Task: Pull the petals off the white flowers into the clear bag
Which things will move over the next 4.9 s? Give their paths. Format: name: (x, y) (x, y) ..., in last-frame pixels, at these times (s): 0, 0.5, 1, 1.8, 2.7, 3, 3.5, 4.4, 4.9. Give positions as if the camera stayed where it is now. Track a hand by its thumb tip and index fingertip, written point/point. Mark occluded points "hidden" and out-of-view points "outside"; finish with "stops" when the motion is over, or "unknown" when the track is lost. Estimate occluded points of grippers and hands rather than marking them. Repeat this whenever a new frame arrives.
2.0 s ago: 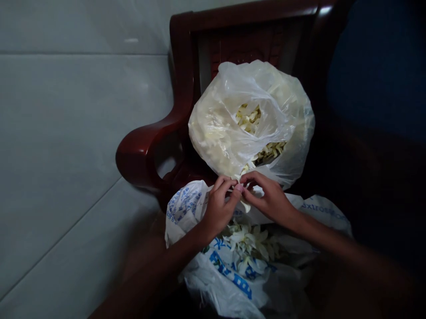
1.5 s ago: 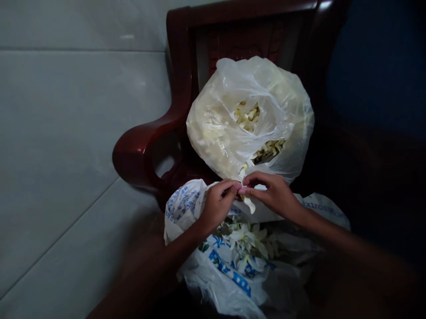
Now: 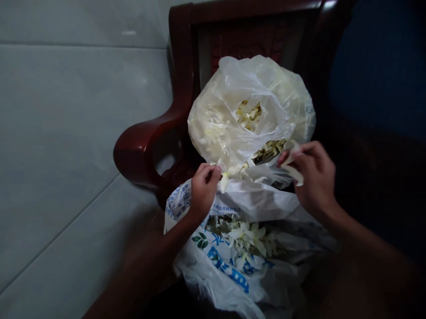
white flower: (224, 174) (241, 181) (246, 185) (236, 188) (245, 189) (243, 186) (228, 176) (242, 187) (243, 186)
left hand: (219, 170)/(222, 175) (243, 185)/(240, 177) (241, 182)/(249, 188) (233, 184)/(233, 172) (247, 191)/(247, 182) (242, 187)/(243, 182) (222, 171)/(222, 175) (237, 186)/(238, 185) (242, 186)/(243, 185)
right hand: (290, 156)/(292, 157) (252, 184)/(250, 179) (250, 189)/(246, 184) (243, 201)/(244, 199) (249, 193)/(247, 192) (249, 187)/(246, 188) (269, 167)/(270, 166) (256, 188)/(254, 182) (247, 193)/(245, 187)

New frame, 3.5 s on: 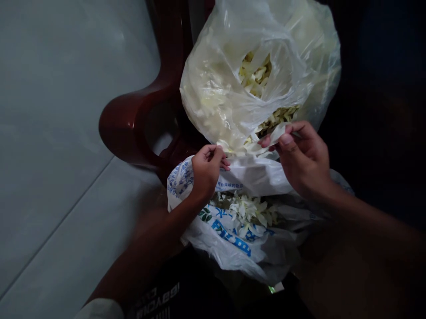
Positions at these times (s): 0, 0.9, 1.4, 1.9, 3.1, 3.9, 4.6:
white flower: (230, 151) (246, 163) (247, 161) (250, 160) (244, 177) (248, 169) (245, 173)
left hand: (222, 146)/(223, 151) (240, 161)/(242, 161) (246, 162)/(247, 160) (254, 167)/(251, 159) (245, 162)/(247, 166) (243, 161)/(246, 158) (245, 161)/(247, 160)
right hand: (282, 138)/(282, 136) (264, 164)/(261, 156) (252, 169)/(250, 162) (256, 164)/(252, 163) (249, 172)/(248, 167) (249, 164)/(246, 160) (248, 169)/(247, 165)

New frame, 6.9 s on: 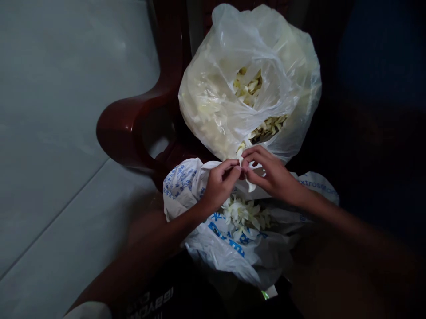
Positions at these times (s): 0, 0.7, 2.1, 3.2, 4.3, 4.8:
white flower: (245, 172) (211, 150) hidden hidden hidden hidden
white flower with yellow center: hidden hidden hidden (231, 122) (249, 176) (241, 169)
left hand: (242, 168)/(244, 166) (215, 152)/(214, 153) (247, 139)/(248, 139) (228, 113)/(218, 112) (245, 169)/(242, 165) (242, 164)/(235, 152)
right hand: (246, 170)/(243, 169) (294, 127)/(293, 132) (250, 211)/(239, 200) (252, 175)/(242, 171) (241, 162)/(246, 162) (248, 156)/(244, 161)

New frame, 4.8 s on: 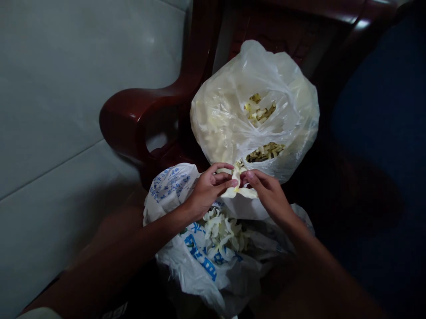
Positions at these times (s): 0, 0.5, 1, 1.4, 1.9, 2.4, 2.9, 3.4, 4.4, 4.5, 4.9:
left hand: (239, 183)/(234, 169) (237, 188)/(236, 177) (241, 195)/(235, 183) (240, 187)/(235, 175) (242, 187)/(237, 184) (234, 183)/(235, 182) (232, 179)/(231, 174) (233, 179)/(235, 172) (234, 181)/(236, 171) (234, 180)/(236, 171) (237, 183)/(235, 171)
right hand: (246, 177)/(240, 180) (238, 189)/(236, 184) (241, 192)/(232, 188) (242, 188)/(232, 179) (239, 192)/(235, 182) (242, 190)/(235, 188) (236, 187)/(233, 183) (238, 185)/(238, 180) (237, 186)/(239, 183) (237, 186)/(238, 183) (239, 187)/(234, 184)

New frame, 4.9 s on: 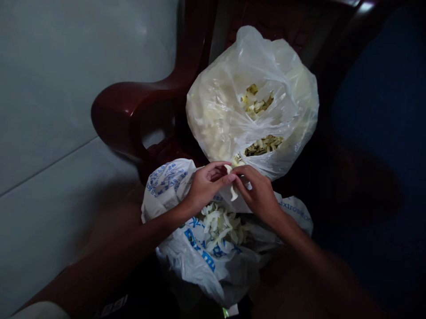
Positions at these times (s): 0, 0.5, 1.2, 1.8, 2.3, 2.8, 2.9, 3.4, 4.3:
white flower with yellow center: (231, 180) (231, 173) (222, 164) (217, 166) (211, 164) (218, 165) (217, 164) (204, 158) (224, 172)
small white petal piece: hidden hidden hidden hidden hidden hidden (232, 190) (292, 186) (282, 186)
left hand: (233, 177)/(232, 165) (233, 175)/(231, 160) (210, 158)/(215, 155) (211, 161)/(213, 159) (203, 159)/(205, 157) (222, 166)/(217, 159) (218, 164)/(215, 158) (202, 157)/(199, 150) (227, 170)/(226, 163)
right hand: (235, 180)/(230, 178) (237, 174)/(231, 177) (285, 152)/(286, 155) (246, 157)/(255, 147) (253, 155)/(252, 148) (235, 173)/(231, 171) (234, 177)/(228, 182) (294, 173)/(292, 177) (230, 174)/(227, 166)

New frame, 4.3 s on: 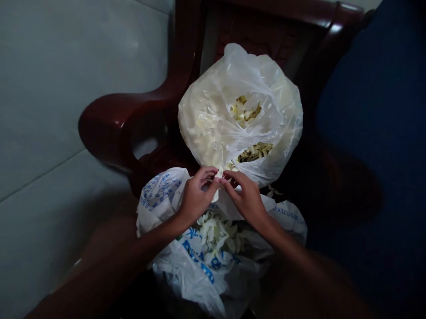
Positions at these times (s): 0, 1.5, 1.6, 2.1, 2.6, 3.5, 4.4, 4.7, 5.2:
white flower with yellow center: (218, 182) (220, 185) (219, 187) (203, 169) (209, 173) (224, 184) (228, 192) (226, 191) (184, 159)
left hand: (220, 180)/(220, 173) (223, 183)/(220, 176) (223, 183)/(220, 177) (200, 163)/(200, 164) (207, 166)/(206, 163) (217, 178)/(219, 173) (226, 190)/(228, 179) (227, 189)/(229, 180) (183, 155)/(179, 149)
right hand: (223, 184)/(220, 175) (224, 181)/(221, 181) (224, 183)/(221, 183) (250, 169)/(249, 173) (231, 187)/(231, 186) (240, 177)/(237, 181) (233, 184)/(231, 185) (232, 186)/(228, 186) (260, 177)/(260, 184)

